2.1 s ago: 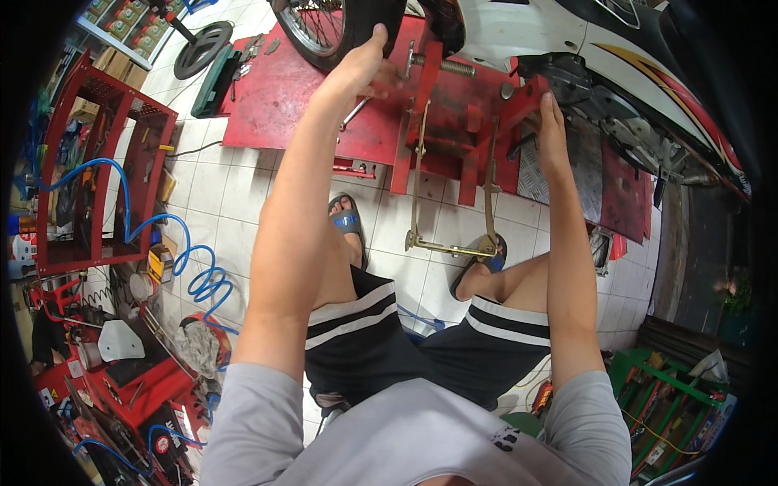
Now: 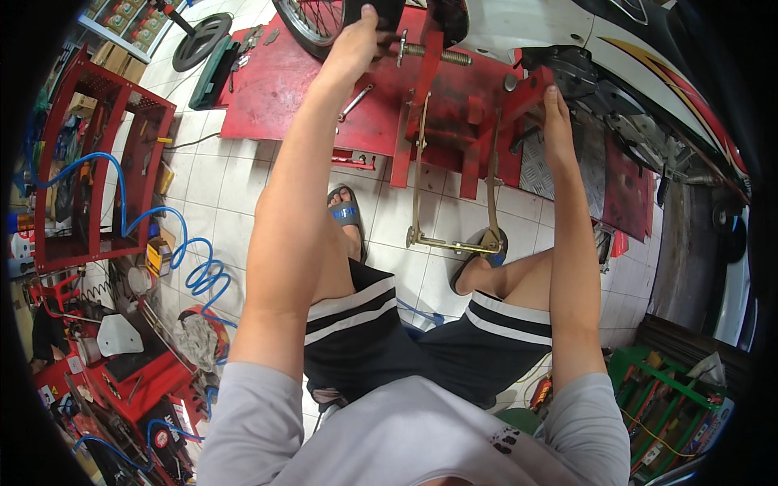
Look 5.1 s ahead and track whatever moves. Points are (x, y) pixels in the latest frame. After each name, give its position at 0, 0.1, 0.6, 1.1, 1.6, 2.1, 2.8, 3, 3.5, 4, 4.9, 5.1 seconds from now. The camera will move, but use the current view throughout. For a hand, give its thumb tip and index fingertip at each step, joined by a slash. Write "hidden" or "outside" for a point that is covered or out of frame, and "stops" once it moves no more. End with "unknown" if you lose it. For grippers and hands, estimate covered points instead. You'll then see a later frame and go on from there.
left hand: (372, 6)/(381, 23) outside/(387, 13) (369, 2)/(391, 25) (386, 15)/(394, 36) (377, 11)/(387, 25) (371, 14)/(384, 30) (378, 10)/(395, 13) (375, 14)/(388, 22) (352, 8)/(387, 11) (378, 30)/(377, 45) (386, 30)/(397, 58) (399, 37)/(397, 54)

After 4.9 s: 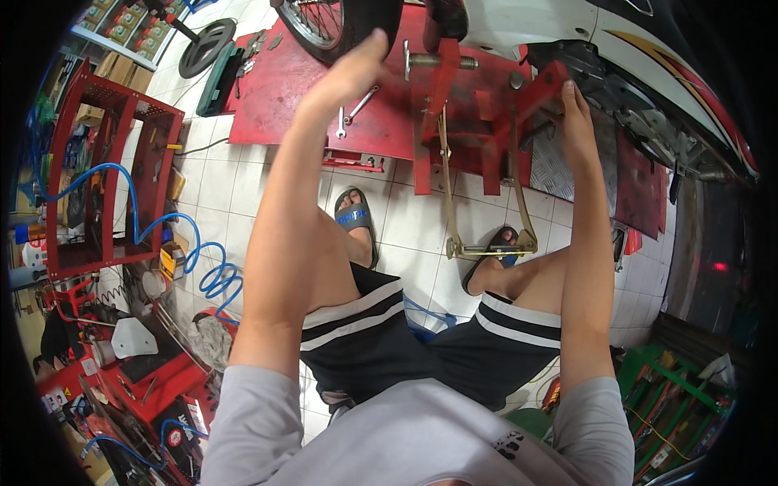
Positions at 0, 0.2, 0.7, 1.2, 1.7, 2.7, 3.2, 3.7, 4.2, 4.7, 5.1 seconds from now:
left hand: (384, 32)/(398, 60) (398, 39)/(398, 55) (389, 36)/(397, 79) (384, 22)/(395, 47) (378, 25)/(387, 49) (374, 22)/(383, 49) (377, 22)/(385, 50) (374, 40)/(386, 67) (357, 26)/(376, 38) (372, 36)/(384, 53) (384, 45)/(388, 65)
right hand: (568, 82)/(554, 76) (567, 81)/(558, 75) (504, 71)/(507, 53) (475, 75)/(472, 62) (467, 70)/(465, 51) (465, 62)/(459, 57) (473, 53)/(467, 58) (449, 74)/(454, 38) stops

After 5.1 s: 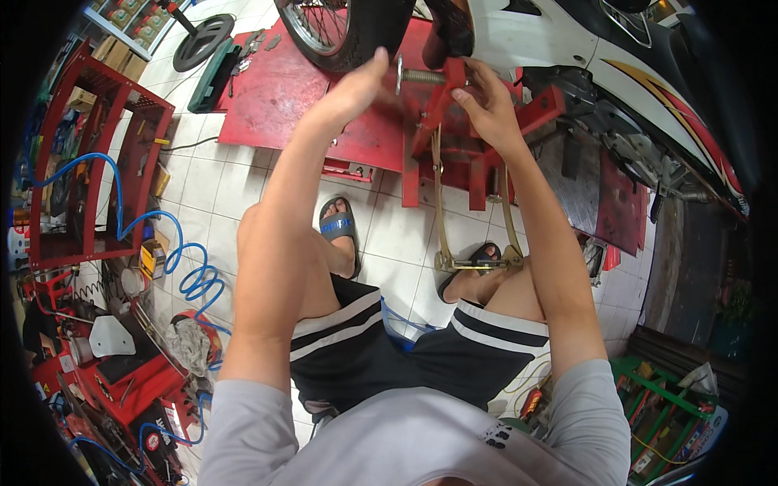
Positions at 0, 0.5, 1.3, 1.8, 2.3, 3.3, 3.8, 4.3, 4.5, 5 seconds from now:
left hand: (391, 57)/(390, 78) (383, 59)/(381, 96) (371, 42)/(383, 73) (374, 41)/(384, 64) (369, 41)/(380, 65) (373, 42)/(381, 66) (377, 39)/(379, 69) (376, 35)/(377, 56) (374, 36)/(374, 61) (380, 41)/(382, 68)

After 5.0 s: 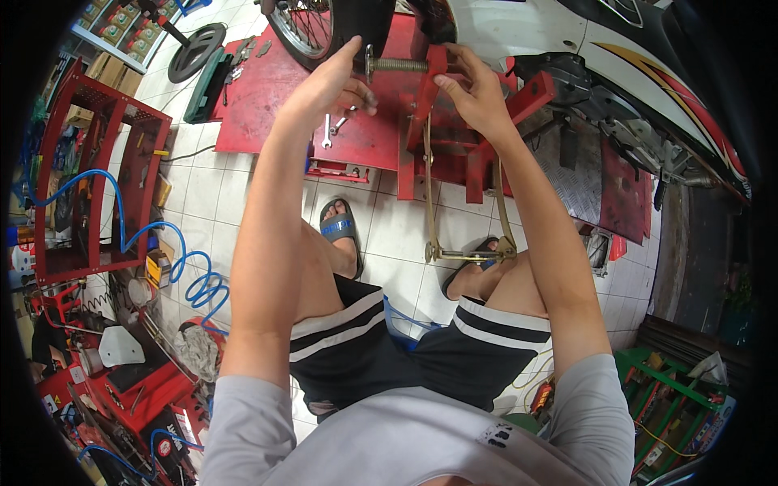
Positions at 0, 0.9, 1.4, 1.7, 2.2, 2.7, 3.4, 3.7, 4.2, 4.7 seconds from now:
large threaded screw with disc head: (400, 64) (395, 65) (388, 69) (379, 67) (383, 69) (406, 69) (403, 70) (393, 69) (402, 70) (391, 70)
left hand: (359, 41)/(365, 68) (376, 52)/(376, 60) (364, 45)/(379, 63) (352, 47)/(365, 63) (363, 69)/(373, 46) (385, 46)/(381, 62) (379, 52)/(377, 59) (381, 64)/(381, 59) (384, 55)/(387, 54) (383, 72)/(381, 56)

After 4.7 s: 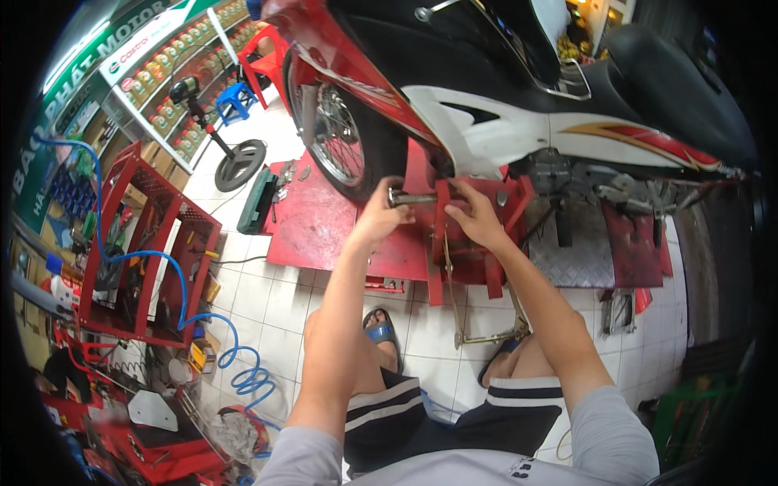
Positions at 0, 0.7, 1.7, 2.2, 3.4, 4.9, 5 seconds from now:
large threaded screw with disc head: (413, 198) (410, 198) (400, 199) (403, 199) (544, 241) (522, 275) (519, 274)
left hand: (407, 201)/(405, 187) (398, 194)/(404, 195) (411, 191)/(409, 188) (415, 189)/(410, 182) (471, 258)/(457, 244) (431, 263)/(422, 253) (420, 252)/(414, 242)
right hand: (448, 208)/(450, 181) (444, 207)/(446, 179) (442, 205)/(441, 178) (442, 206)/(442, 177) (541, 249)/(539, 227) (514, 264)/(516, 261) (511, 262)/(513, 262)

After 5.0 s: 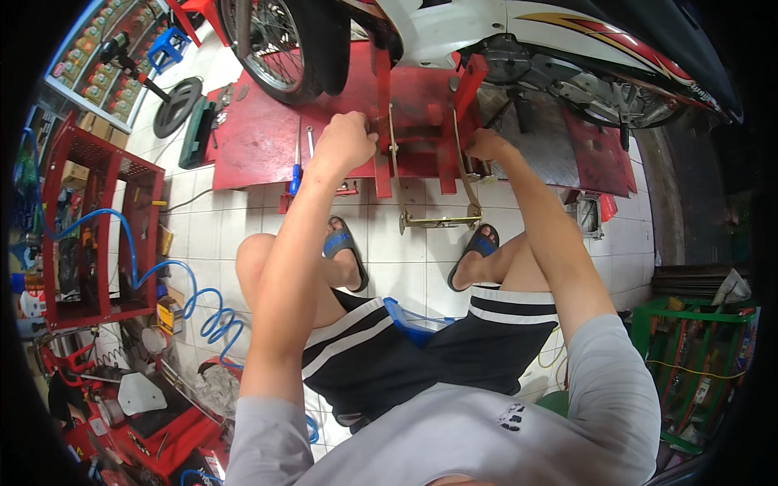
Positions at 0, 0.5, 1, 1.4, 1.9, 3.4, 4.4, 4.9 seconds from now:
left hand: (368, 138)/(361, 131) (357, 119)/(354, 115) (373, 115)/(375, 119) (377, 115)/(375, 106) (379, 114)/(376, 112) (378, 113)/(381, 113) (370, 113)/(375, 122) (368, 109)/(371, 117)
right hand: (469, 154)/(471, 154) (430, 109)/(426, 112) (395, 115)/(393, 109) (394, 122)/(392, 111) (394, 132)/(394, 114) (392, 149)/(397, 149) (389, 150)/(394, 110) (392, 150)/(395, 119)

